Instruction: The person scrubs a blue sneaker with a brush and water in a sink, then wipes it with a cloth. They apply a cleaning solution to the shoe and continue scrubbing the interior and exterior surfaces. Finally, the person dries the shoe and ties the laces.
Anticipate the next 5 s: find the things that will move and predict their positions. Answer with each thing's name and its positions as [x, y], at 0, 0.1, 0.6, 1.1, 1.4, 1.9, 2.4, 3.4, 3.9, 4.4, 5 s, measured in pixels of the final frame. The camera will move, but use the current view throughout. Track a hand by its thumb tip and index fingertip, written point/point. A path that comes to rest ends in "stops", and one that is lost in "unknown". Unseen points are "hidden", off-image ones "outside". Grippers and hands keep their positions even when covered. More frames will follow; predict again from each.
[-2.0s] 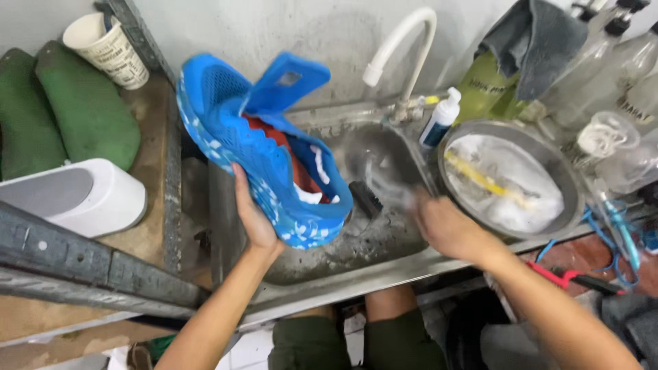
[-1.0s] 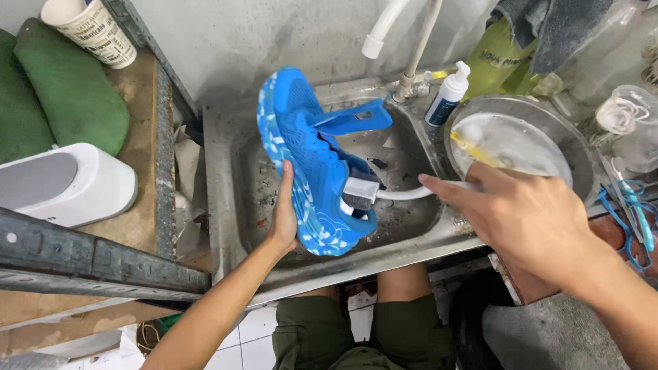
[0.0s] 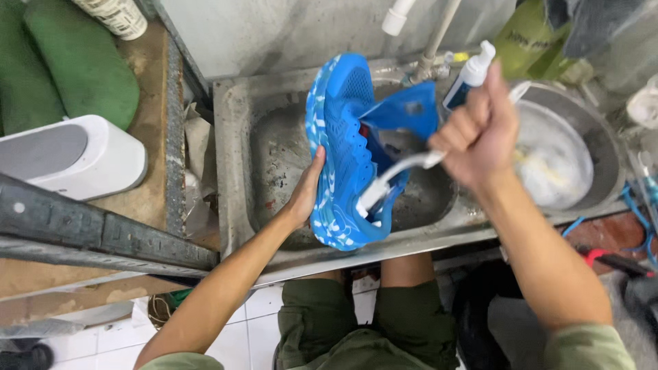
blue sneaker with patterned sole: [350, 154] [345, 155] [345, 149] [376, 147] [339, 149] [326, 168] [323, 176] [328, 174] stops
white long-handled scrub brush: [432, 158] [432, 147] [423, 176] [439, 155] [418, 154] [397, 128] [391, 134] [430, 101] [443, 94] [466, 116] [458, 113]
left hand: [316, 151]/[343, 154] [319, 152]/[343, 156] [317, 127]/[350, 137] [274, 107]/[328, 112] [297, 110]/[320, 101] [275, 99]/[315, 100] [287, 100]/[320, 116] [287, 96]/[318, 109] [291, 97]/[321, 110] [286, 93]/[314, 98] [283, 89]/[318, 94]
right hand: [498, 79]/[484, 135] [512, 64]/[495, 122] [426, 141]/[421, 176] [447, 178]/[445, 152] [422, 170]/[415, 159] [418, 150]/[398, 136] [358, 146]/[340, 141] [390, 159]/[387, 168] [385, 130]/[381, 133] [412, 131]/[398, 129] [392, 151]/[379, 147]

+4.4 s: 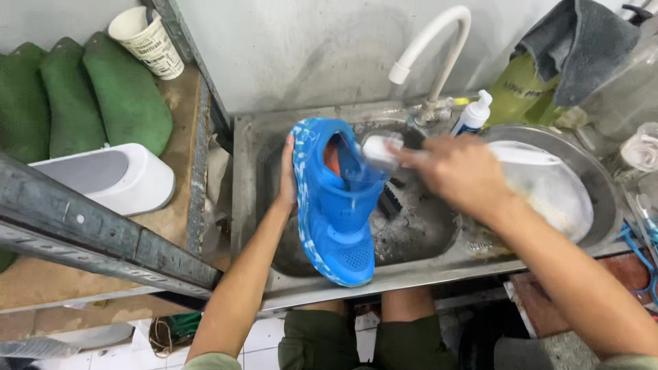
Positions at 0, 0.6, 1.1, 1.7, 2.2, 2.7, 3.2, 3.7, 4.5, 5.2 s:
blue sneaker with patterned sole: [334, 200] [337, 203] [340, 193] [359, 168] [354, 134] [353, 121] [331, 112] [348, 134] [320, 102] [368, 122]
white long-handled scrub brush: [463, 153] [455, 151] [447, 171] [445, 191] [395, 195] [397, 191] [405, 178] [386, 192] [391, 188] [389, 175]
left hand: [301, 129]/[325, 134] [299, 126]/[329, 130] [298, 128]/[338, 136] [318, 147]/[305, 141] [312, 124]/[286, 142] [290, 133]/[305, 131] [270, 143]/[287, 140] [289, 147]/[302, 148] [261, 143]/[281, 141] [335, 164]/[361, 170]
right hand: [414, 165]/[401, 163] [395, 183]/[383, 179] [390, 184]/[371, 173] [388, 167]/[378, 152] [341, 186]/[328, 177] [356, 183]/[339, 177] [370, 168]/[357, 159] [337, 195]/[323, 191] [355, 176]/[345, 166] [359, 178]/[338, 157]

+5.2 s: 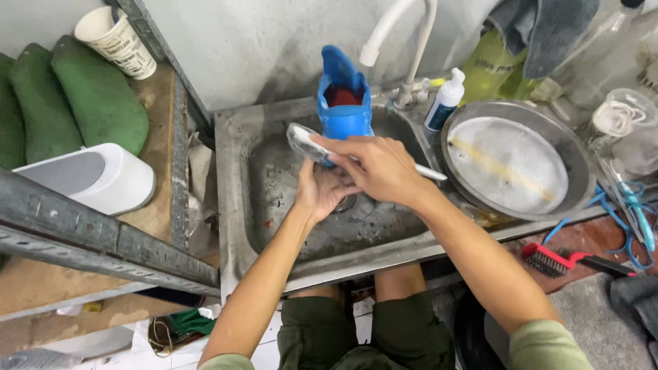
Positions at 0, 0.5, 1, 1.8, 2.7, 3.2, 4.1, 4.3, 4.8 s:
blue sneaker with patterned sole: [344, 108] [331, 117] [304, 96] [328, 107] [318, 88] [306, 96] [344, 117] [334, 110] [322, 96]
white long-handled scrub brush: [365, 156] [465, 140] [535, 147] [374, 180] [385, 199] [373, 180] [361, 188] [384, 196] [373, 214]
left hand: [315, 152]/[343, 156] [302, 140]/[327, 145] [288, 139]/[303, 129] [296, 140]/[286, 121] [307, 142]/[286, 120] [274, 132]/[265, 121] [298, 139]/[298, 124] [299, 141]/[290, 120] [295, 144]/[282, 124]
right hand: [336, 161]/[314, 142] [433, 134]/[434, 119] [498, 132]/[494, 100] [344, 178]/[331, 169] [361, 165]/[351, 159] [354, 179]/[345, 164] [334, 185]/[322, 186] [366, 160]/[358, 146] [347, 188]/[340, 181]

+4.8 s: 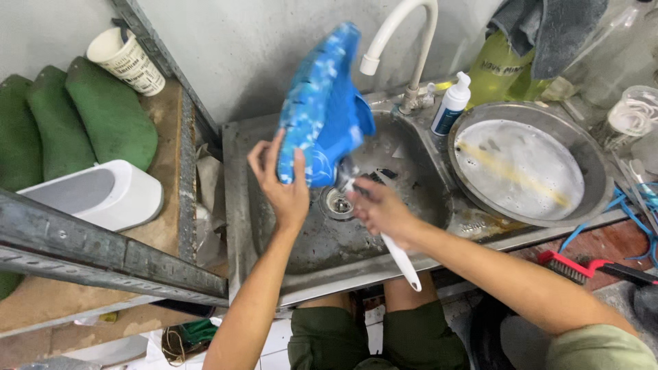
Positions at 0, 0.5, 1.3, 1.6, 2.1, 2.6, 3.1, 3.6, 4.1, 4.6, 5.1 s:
blue sneaker with patterned sole: [324, 108] [326, 105] [321, 107] [334, 119] [330, 109] [346, 124] [338, 127] [339, 129] [332, 124] [318, 108] [328, 114]
white long-handled scrub brush: [378, 224] [382, 213] [393, 213] [394, 211] [395, 212] [387, 220] [405, 181] [400, 202] [390, 208] [400, 175] [395, 163]
left hand: [298, 156]/[284, 137] [306, 158]/[288, 136] [298, 154]/[283, 134] [309, 155]/[296, 136] [300, 154]/[288, 137] [300, 150]/[304, 140] [292, 144]/[292, 140] [298, 148]/[296, 140] [291, 150]/[285, 139] [276, 143]/[278, 140] [275, 145]/[285, 146]
right hand: [352, 198]/[345, 191] [365, 168]/[357, 161] [370, 173]/[365, 171] [376, 174]/[375, 175] [378, 177]/[373, 175] [349, 199]/[336, 187] [367, 181]/[348, 171] [381, 167]/[368, 160] [367, 167]/[358, 158] [369, 177]/[369, 170] [357, 177]/[341, 174]

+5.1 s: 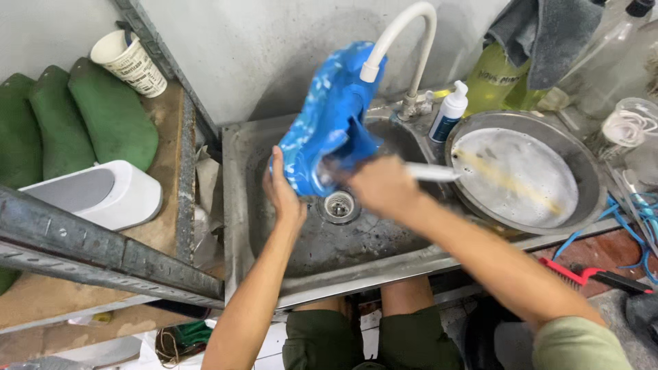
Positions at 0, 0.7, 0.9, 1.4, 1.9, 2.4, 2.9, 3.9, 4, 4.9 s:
blue sneaker with patterned sole: [331, 121] [310, 142] [305, 134] [318, 137] [321, 143] [376, 174] [471, 191] [452, 166] [421, 152] [385, 159]
white long-handled scrub brush: [396, 171] [400, 165] [385, 162] [448, 132] [533, 162] [537, 195] stops
dark gray cloth: outside outside outside outside outside outside outside [536, 239] [486, 237] [450, 244]
left hand: [278, 150]/[288, 151] [299, 147]/[328, 151] [303, 150]/[300, 149] [308, 148]/[311, 148] [304, 160]/[330, 155] [357, 188]/[380, 187] [455, 223]/[457, 209] [444, 223]/[409, 186] [426, 206]/[403, 176] [381, 200]/[363, 170]
right hand: [358, 184]/[342, 180] [349, 173]/[331, 164] [353, 161]/[339, 162] [404, 136]/[388, 124] [480, 156]/[468, 137] outside/[656, 220] outside [575, 219]/[552, 214] [505, 244]/[495, 242] [371, 289]/[392, 228]

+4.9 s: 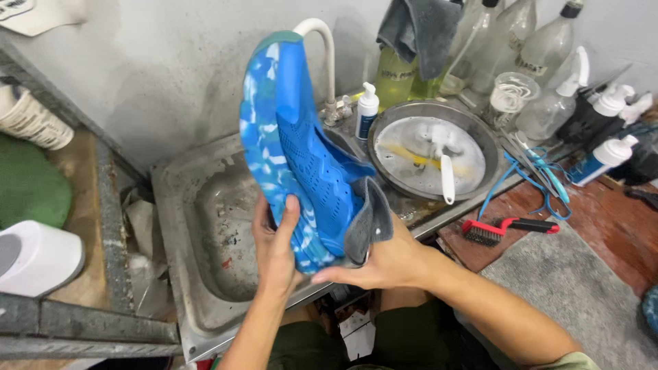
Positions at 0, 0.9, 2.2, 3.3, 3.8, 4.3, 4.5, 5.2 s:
blue sneaker with patterned sole: [300, 159] [248, 212] [256, 210] [300, 232] [302, 230] [289, 239] [287, 233] [285, 232]
white long-handled scrub brush: [445, 166] [445, 166] [445, 166] hidden [437, 149] [335, 188] [344, 195] [329, 172]
dark gray cloth: [368, 221] [302, 213] [530, 217] hidden [499, 238] stops
left hand: [302, 197]/[285, 174] [273, 245]/[179, 193] [133, 180]/[176, 153] [233, 172]/[260, 169] [238, 171]/[269, 161] [224, 175]/[242, 157] [225, 173]/[240, 154] [227, 170]/[247, 157]
right hand: [311, 280]/[318, 220] [286, 192]/[283, 196] [510, 268]/[488, 227] [376, 183]/[383, 162] [448, 164]/[441, 148] [335, 199]/[331, 193] [336, 212]/[325, 201] [331, 183]/[320, 173]

